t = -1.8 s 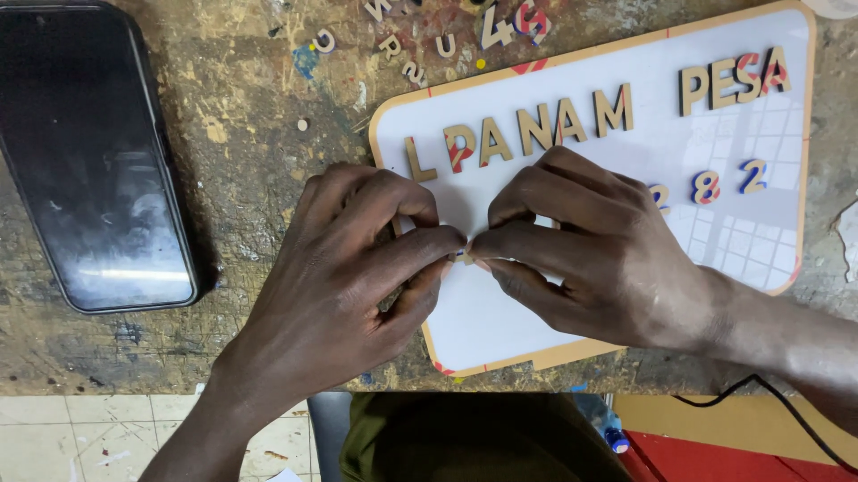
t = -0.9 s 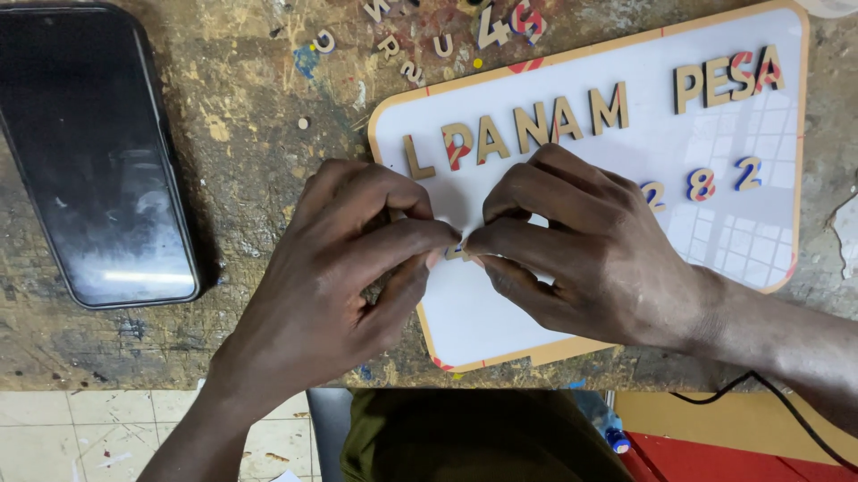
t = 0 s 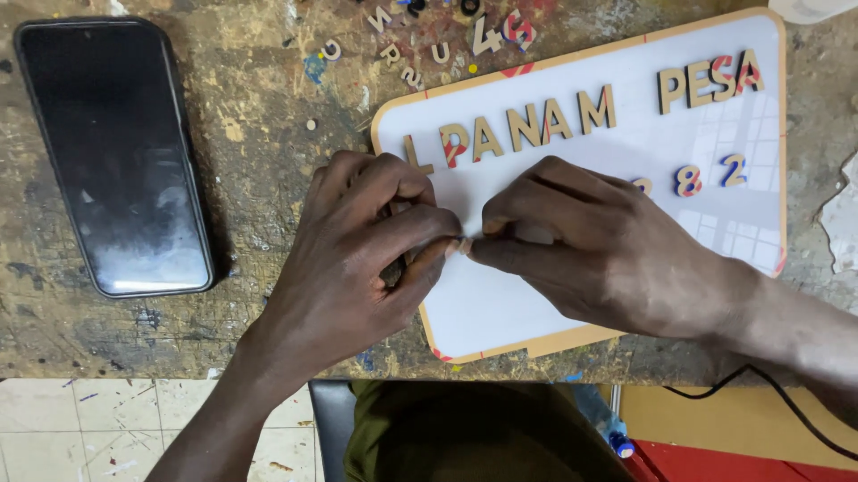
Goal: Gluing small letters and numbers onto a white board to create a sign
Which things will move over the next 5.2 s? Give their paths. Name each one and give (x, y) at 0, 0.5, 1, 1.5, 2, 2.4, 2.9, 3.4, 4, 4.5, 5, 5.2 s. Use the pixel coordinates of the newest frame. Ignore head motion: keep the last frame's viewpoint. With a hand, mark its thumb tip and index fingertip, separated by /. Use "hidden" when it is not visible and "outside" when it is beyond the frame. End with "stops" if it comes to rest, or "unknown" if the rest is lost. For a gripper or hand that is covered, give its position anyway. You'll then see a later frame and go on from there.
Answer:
small wooden number 4 with blue back: (485, 36) (485, 36) (485, 36) (485, 36) (535, 75) (577, 108) (633, 152) (643, 162) (662, 169) (653, 176) (630, 192) (643, 188)
left hand: (444, 235)/(449, 235) (446, 239)/(449, 239) (457, 244)/(459, 234) (465, 252)/(459, 228) (499, 53)/(500, 17) (504, 49)/(510, 27) (671, 172)/(691, 153) (665, 198)/(681, 153) (685, 198)/(724, 174) (653, 212)/(696, 199) (676, 216)/(685, 191) (692, 221)/(702, 189)
right hand: (503, 235)/(474, 242) (530, 255)/(486, 254) (710, 198)/(675, 191) (772, 172)/(744, 153) (765, 168)/(734, 149) (726, 156)/(696, 151) (691, 192)/(685, 165) (763, 187)/(760, 167) (714, 183)/(718, 168) (694, 200)/(697, 186) (692, 199)/(683, 183) (729, 210)/(714, 186)

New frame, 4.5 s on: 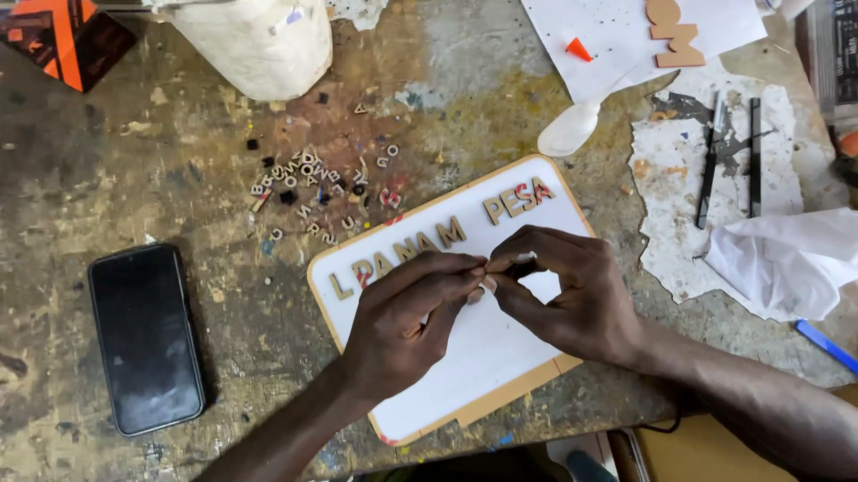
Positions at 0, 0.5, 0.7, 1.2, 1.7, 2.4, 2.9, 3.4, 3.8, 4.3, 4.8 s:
small wooden number 4 with blue back: (484, 272) (477, 284) (475, 281) (480, 290) (484, 292) (495, 310) (489, 317) (475, 300) (482, 315) (483, 312) (471, 302)
left hand: (469, 296)/(479, 284) (479, 296)/(476, 280) (479, 298)/(473, 278) (481, 298)/(485, 286) (479, 302)/(488, 290) (491, 322)/(499, 305) (494, 337)/(490, 307) (480, 323)/(478, 292) (486, 327)/(485, 302) (479, 322)/(486, 304) (473, 312)/(475, 294)
right hand: (492, 283)/(488, 275) (498, 282)/(484, 274) (493, 287)/(485, 275) (497, 295)/(490, 286) (502, 293)/(495, 288) (523, 311)/(510, 306) (513, 322)/(508, 315) (508, 304)/(499, 293) (505, 309)/(503, 302) (514, 311)/(510, 319) (496, 313)/(486, 295)

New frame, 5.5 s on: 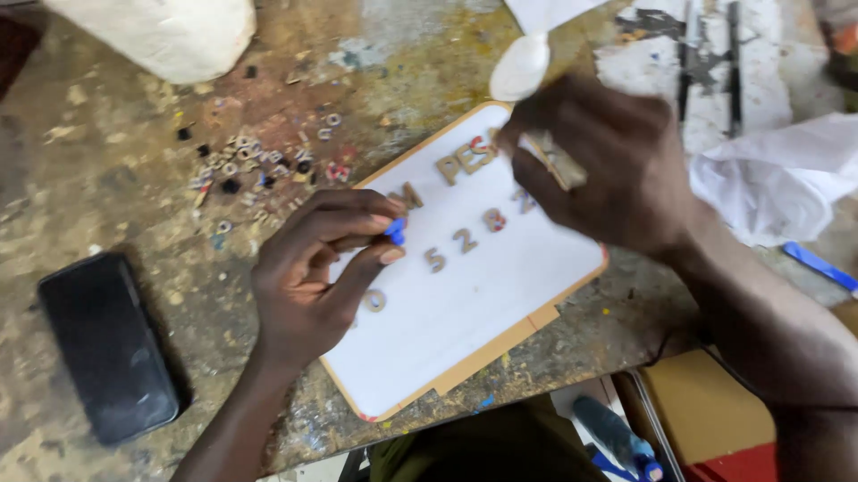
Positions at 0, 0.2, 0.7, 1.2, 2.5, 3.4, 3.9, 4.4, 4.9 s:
small wooden number 4 with blue back: (395, 232) (400, 234) (419, 234) (416, 238) (358, 214) (365, 220) stops
white plastic glue bottle: (520, 66) (520, 66) (521, 66) (520, 88) (486, 205) (483, 218) (484, 218) (483, 219) (490, 212)
left hand: (395, 250)/(384, 229) (399, 253)/(389, 229) (405, 243)/(410, 220) (405, 248)/(412, 221) (357, 226)/(353, 215) (365, 232)/(363, 217) (366, 234)/(362, 219) (367, 236)/(366, 219) (364, 231)/(364, 212)

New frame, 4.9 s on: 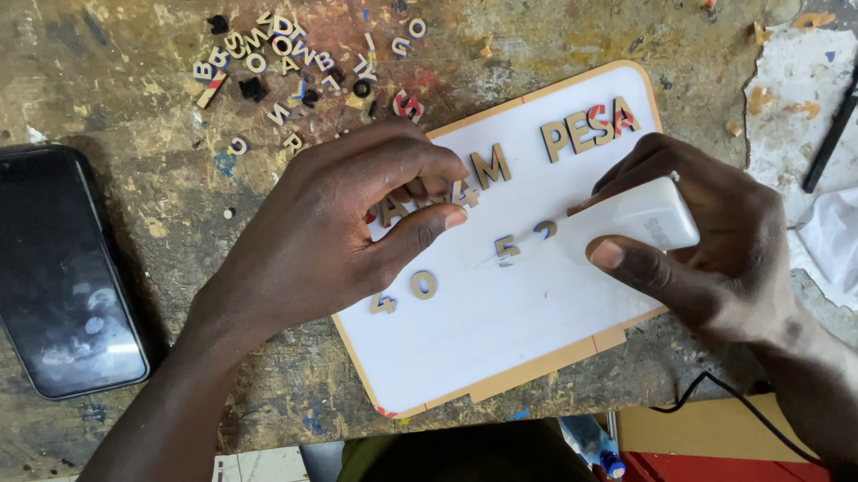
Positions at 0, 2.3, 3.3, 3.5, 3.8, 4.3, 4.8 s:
small wooden number 4 with blue back: (464, 195) (491, 218) (488, 267) (476, 270) (469, 272) stops
white plastic glue bottle: (630, 225) (662, 28) stops
left hand: (460, 213)/(460, 185) (473, 220)/(488, 203) (478, 260)/(486, 248) (455, 271)/(466, 269) (448, 267)/(450, 275) (449, 284)/(440, 279) (450, 281)/(446, 276)

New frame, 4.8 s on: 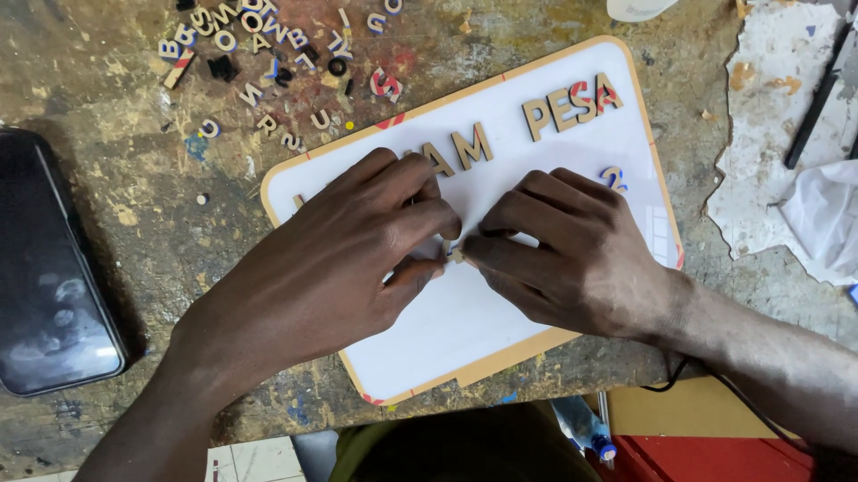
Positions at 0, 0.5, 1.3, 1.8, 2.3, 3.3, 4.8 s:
left hand: (437, 261)/(433, 257) (437, 259)/(435, 255) (443, 256)/(434, 257) (443, 254)/(436, 255) (442, 256)/(435, 255) (447, 248)/(437, 255) (443, 250)/(435, 225)
right hand: (480, 242)/(471, 251) (485, 246)/(473, 243) (498, 247)/(481, 249) (492, 251)/(481, 252) (495, 249)/(482, 253) (490, 253)/(476, 255) (506, 255)/(466, 254)

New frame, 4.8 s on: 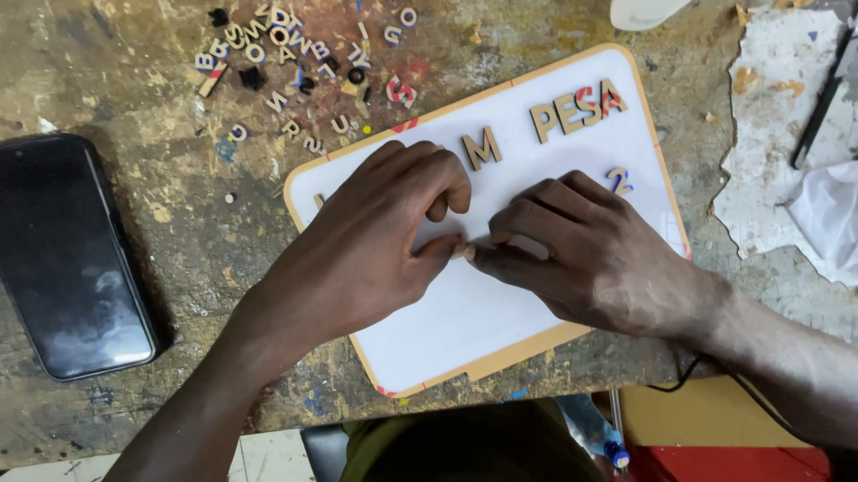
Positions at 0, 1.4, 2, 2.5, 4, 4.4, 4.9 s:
left hand: (452, 249)/(445, 225) (454, 249)/(447, 243) (457, 247)/(445, 245) (452, 244)/(445, 247) (460, 254)/(456, 249) stops
right hand: (513, 254)/(474, 253) (523, 253)/(488, 248) (516, 274)/(521, 255) (513, 269)/(475, 259) (616, 356)/(544, 329) (591, 374)/(529, 354) (604, 367)/(561, 348)

